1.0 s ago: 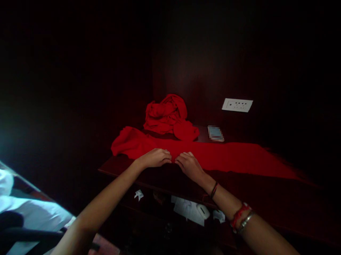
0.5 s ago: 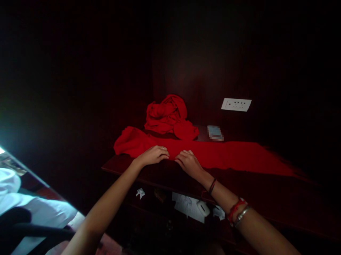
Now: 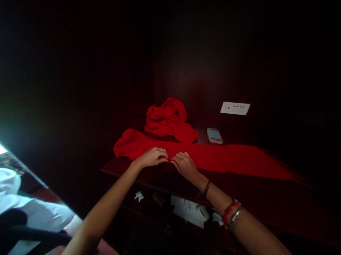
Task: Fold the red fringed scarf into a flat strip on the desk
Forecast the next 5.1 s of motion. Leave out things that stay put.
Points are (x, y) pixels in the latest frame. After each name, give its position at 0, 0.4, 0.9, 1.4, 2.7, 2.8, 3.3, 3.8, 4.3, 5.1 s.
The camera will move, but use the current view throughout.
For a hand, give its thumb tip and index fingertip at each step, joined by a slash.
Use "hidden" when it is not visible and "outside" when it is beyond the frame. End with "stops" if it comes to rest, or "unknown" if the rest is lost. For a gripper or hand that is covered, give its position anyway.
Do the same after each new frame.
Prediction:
left hand: (168, 160)/(167, 161) (168, 158)/(167, 160) (164, 155)/(164, 156) (164, 155)/(164, 156) (161, 158)/(167, 154) (159, 157)/(165, 153) (156, 165)/(166, 155) (167, 160)/(172, 159) (170, 158)/(173, 153) (177, 159)/(180, 151)
right hand: (172, 162)/(173, 162) (171, 160)/(171, 159) (171, 160)/(172, 160) (169, 160)/(169, 158) (167, 166)/(166, 168) (167, 167)/(165, 168) (166, 166)/(164, 167) (183, 178)/(177, 167) (182, 177)/(176, 167) (198, 171)/(196, 159)

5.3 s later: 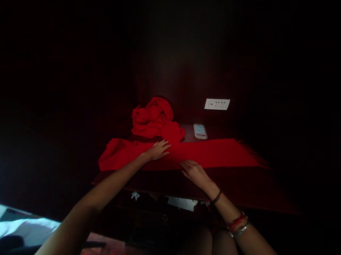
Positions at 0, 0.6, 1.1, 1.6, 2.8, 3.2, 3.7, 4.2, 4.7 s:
red fringed scarf: (177, 154) (172, 156) (171, 154) (172, 155) (192, 154) (200, 156) (197, 162) stops
left hand: (169, 154)/(171, 147) (168, 146)/(166, 145) (166, 144)/(163, 144) (174, 143)/(174, 142) unknown
right hand: (183, 170)/(179, 164) (178, 171)/(174, 169) (176, 168)/(175, 169) (179, 168)/(176, 167) (244, 150)/(235, 146) (259, 151)/(251, 148) (258, 160)/(251, 153) (255, 160)/(252, 153) (256, 162)/(251, 156)

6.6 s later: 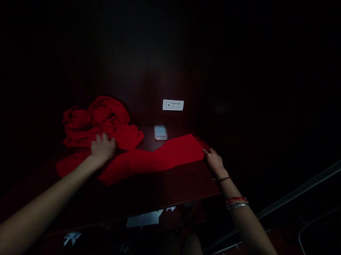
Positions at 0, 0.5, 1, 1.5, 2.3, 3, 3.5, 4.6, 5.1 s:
red fringed scarf: (143, 161) (143, 158) (138, 154) stops
left hand: (114, 144)/(113, 142) (141, 144)/(141, 146) (175, 158)/(174, 148) (177, 147)/(174, 140) (179, 148)/(179, 140) (181, 142)/(179, 136) (182, 144)/(183, 139) (178, 158)/(187, 154) (180, 164)/(181, 152)
right hand: (209, 155)/(203, 149) (187, 150)/(188, 143) (188, 143)/(190, 138) (193, 138)/(194, 133) (192, 138)/(191, 134) (196, 141)/(197, 135) (201, 149)/(197, 142) (214, 158)/(210, 151) (212, 161)/(205, 154)

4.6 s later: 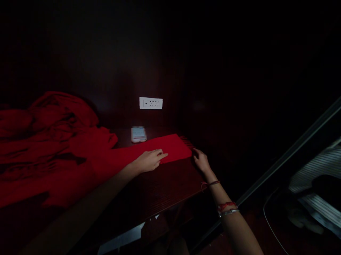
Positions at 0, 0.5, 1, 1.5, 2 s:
red fringed scarf: (113, 161) (112, 163) (121, 163) (119, 162) (125, 159)
left hand: (159, 160)/(168, 154) (160, 166)/(162, 153) (118, 165)/(118, 154) (108, 167)/(125, 158) (115, 172)/(125, 162)
right hand: (195, 155)/(191, 148) (194, 158)/(186, 152) (153, 151)/(149, 145) (153, 158)/(149, 149) (153, 160)/(149, 159)

